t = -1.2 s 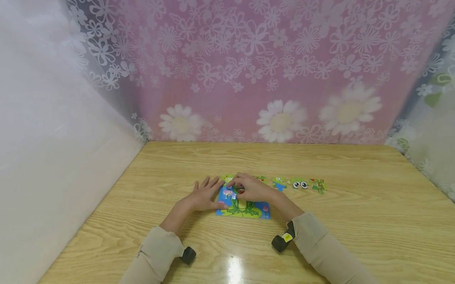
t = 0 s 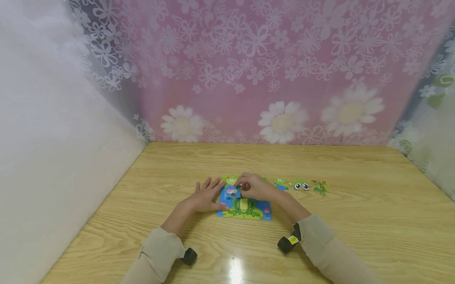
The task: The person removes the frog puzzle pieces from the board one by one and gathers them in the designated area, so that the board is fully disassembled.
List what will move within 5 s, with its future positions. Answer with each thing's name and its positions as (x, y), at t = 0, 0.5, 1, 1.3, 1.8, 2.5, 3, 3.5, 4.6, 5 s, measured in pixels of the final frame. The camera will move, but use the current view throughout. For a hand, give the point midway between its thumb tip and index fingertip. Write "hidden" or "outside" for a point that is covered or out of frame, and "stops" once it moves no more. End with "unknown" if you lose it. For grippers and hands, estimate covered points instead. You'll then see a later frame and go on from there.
blue puzzle piece with large pink lotus: (233, 192) (255, 191) (277, 191) (282, 196) (283, 200) stops
right hand: (242, 190) (263, 188) (286, 190) (291, 194) (292, 199) (291, 199) (292, 200) (274, 194) (249, 195) (250, 195)

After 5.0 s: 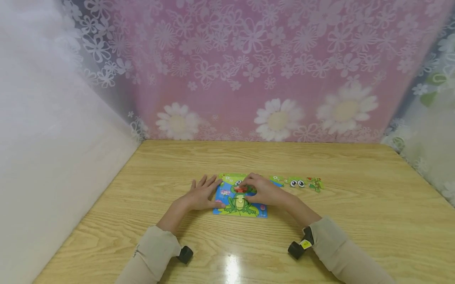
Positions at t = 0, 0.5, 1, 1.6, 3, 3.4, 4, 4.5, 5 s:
puzzle piece with frog's red mouth: (241, 190) (251, 188) (274, 187) (294, 190) (301, 196) stops
right hand: (246, 193) (256, 188) (279, 189) (299, 190) (306, 199) (307, 199) (307, 199) (304, 195) (269, 191)

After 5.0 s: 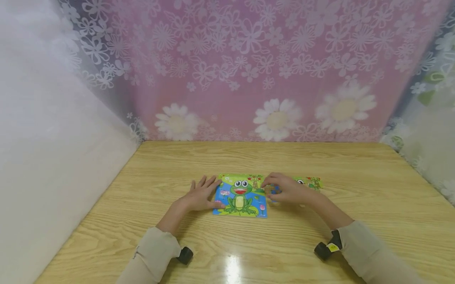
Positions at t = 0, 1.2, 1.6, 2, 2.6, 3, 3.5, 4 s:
blue and green puzzle piece with pond bank: (257, 193) (257, 193) (257, 192) (257, 192) (261, 188) (273, 188) (293, 188) (310, 188)
right hand: (268, 191) (258, 194) (258, 193) (258, 193) (263, 189) (276, 188) (296, 188) (314, 188)

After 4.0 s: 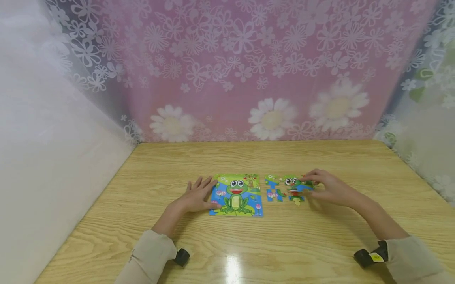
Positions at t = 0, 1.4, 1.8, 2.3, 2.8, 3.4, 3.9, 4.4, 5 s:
blue and green puzzle piece with pond bank: (304, 186) (317, 196) stops
right hand: (309, 187) (320, 196) (320, 197) (319, 197) (301, 190) (259, 191) (231, 195) (227, 201) (227, 200)

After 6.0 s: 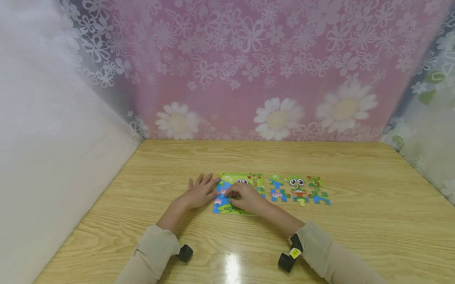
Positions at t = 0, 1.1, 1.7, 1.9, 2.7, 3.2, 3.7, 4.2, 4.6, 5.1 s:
corner puzzle piece with lotus bud and lily pad: (223, 206) (226, 203) (259, 204) (269, 205) (282, 214) (282, 214) (282, 213) (282, 217) stops
right hand: (232, 199) (236, 198) (264, 198) (274, 200) (286, 210) (287, 211) (288, 211) (281, 205) (259, 202) (249, 203)

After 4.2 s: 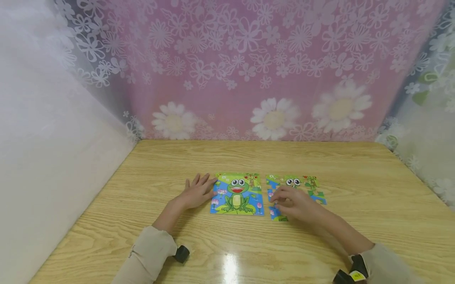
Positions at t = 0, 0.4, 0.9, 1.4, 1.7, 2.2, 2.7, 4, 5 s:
puzzle piece with frog's belly and legs: (236, 205) (236, 205) (236, 205) (236, 205) (236, 203) (237, 203) (242, 201) (290, 207) (302, 213)
right hand: (277, 204) (256, 202) (246, 203) (246, 203) (246, 202) (246, 201) (252, 198) (300, 204) (311, 212)

